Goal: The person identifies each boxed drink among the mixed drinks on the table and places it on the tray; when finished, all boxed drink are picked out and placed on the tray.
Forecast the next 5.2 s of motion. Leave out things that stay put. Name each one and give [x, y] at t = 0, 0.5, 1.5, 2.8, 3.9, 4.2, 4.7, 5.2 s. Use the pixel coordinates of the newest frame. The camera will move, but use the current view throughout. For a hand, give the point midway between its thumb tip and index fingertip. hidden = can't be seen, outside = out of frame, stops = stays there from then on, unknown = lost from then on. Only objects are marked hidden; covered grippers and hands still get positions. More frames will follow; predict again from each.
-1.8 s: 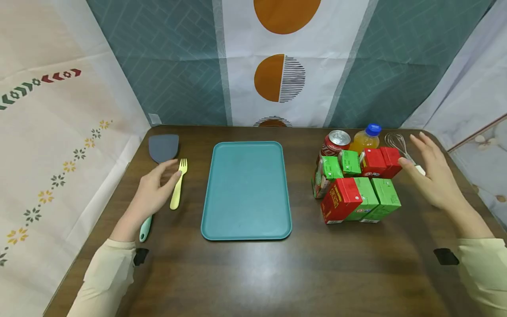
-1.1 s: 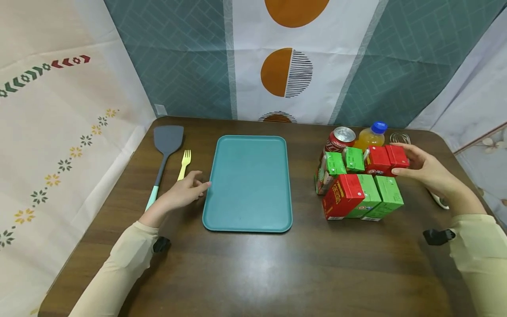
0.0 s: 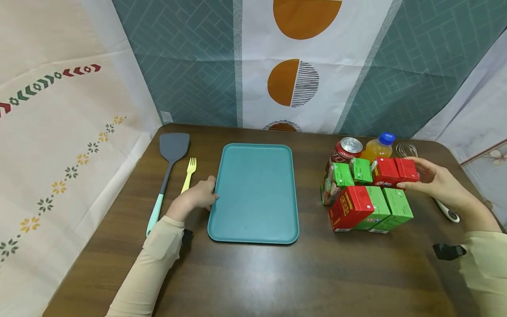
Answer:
red drink carton: [406, 172] [415, 171] [426, 143] [242, 147] [229, 148] stops
right hand: [400, 173] [417, 167] [439, 136] [237, 136] [232, 134] [242, 146] [292, 217] [383, 230]

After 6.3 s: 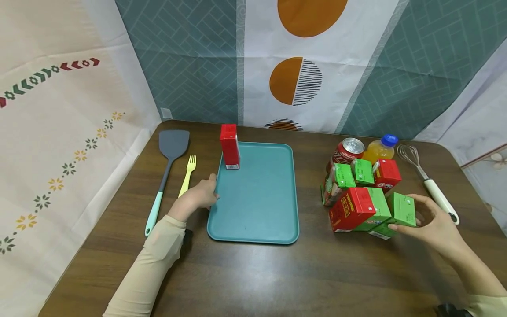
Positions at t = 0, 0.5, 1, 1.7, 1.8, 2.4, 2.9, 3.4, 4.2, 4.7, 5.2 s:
green chrysanthemum tea carton: [397, 215] [424, 219] [376, 203] [300, 179] [288, 171] [256, 155] [252, 150] stops
right hand: [396, 212] [431, 213] unknown

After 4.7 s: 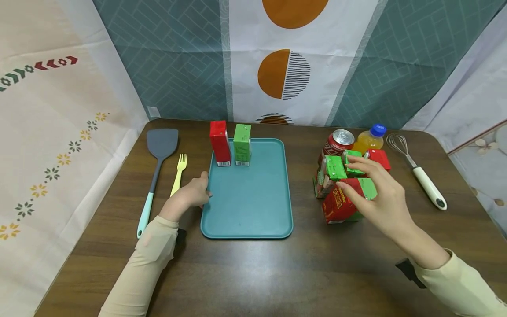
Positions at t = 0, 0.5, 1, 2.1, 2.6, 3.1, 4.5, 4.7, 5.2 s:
red drink carton: [379, 159] [379, 159] [375, 163] [408, 161] [424, 142] [348, 128] [272, 142] stops
right hand: [339, 176] [381, 168] [376, 160] [421, 153] [445, 134] [363, 120] [273, 127] stops

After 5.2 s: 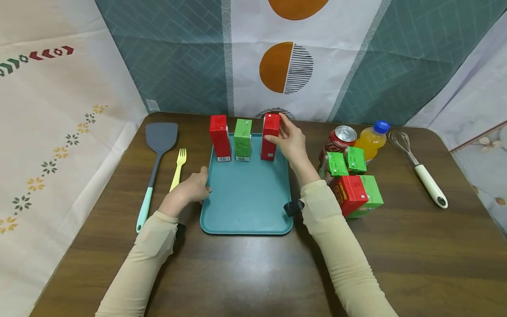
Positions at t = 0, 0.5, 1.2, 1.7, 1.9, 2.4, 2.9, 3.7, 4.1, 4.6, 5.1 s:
green chrysanthemum tea carton: [371, 195] [371, 195] [371, 195] [371, 195] [371, 194] [371, 201] [391, 225] [309, 223] [265, 189] [233, 166] [218, 167]
right hand: [272, 122] [277, 138] [360, 187] [375, 189] [368, 192] [369, 202] [390, 227] [307, 224] [260, 191] [230, 165] [215, 166]

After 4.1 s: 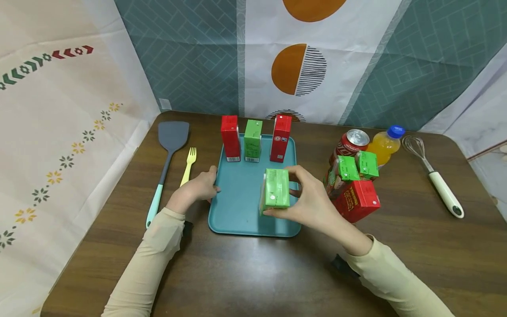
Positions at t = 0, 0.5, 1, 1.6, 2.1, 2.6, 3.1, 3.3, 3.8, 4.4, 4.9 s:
green chrysanthemum tea carton: [275, 191] [242, 167] [228, 167] stops
green-topped picture-printed drink carton: [367, 166] [367, 166] [367, 166] [367, 166] [367, 166] [367, 166] [367, 166] [367, 166] [367, 167] [374, 169] [410, 170]
right hand: [270, 192] [240, 166] [225, 166] [227, 165] [254, 173] [314, 196] [380, 177] [378, 168] [370, 169] [377, 173] [422, 171]

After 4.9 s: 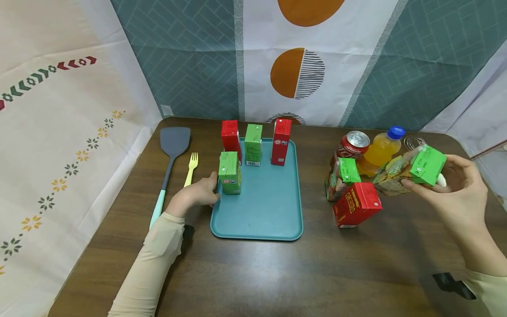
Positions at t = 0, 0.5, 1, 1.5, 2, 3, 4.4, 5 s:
green-topped picture-printed drink carton: [410, 170] [404, 172] [325, 170] [270, 170] [251, 177] [250, 171] stops
right hand: [423, 172] [423, 173] [332, 170] [271, 166] [250, 170] [250, 164] [351, 187] [361, 199]

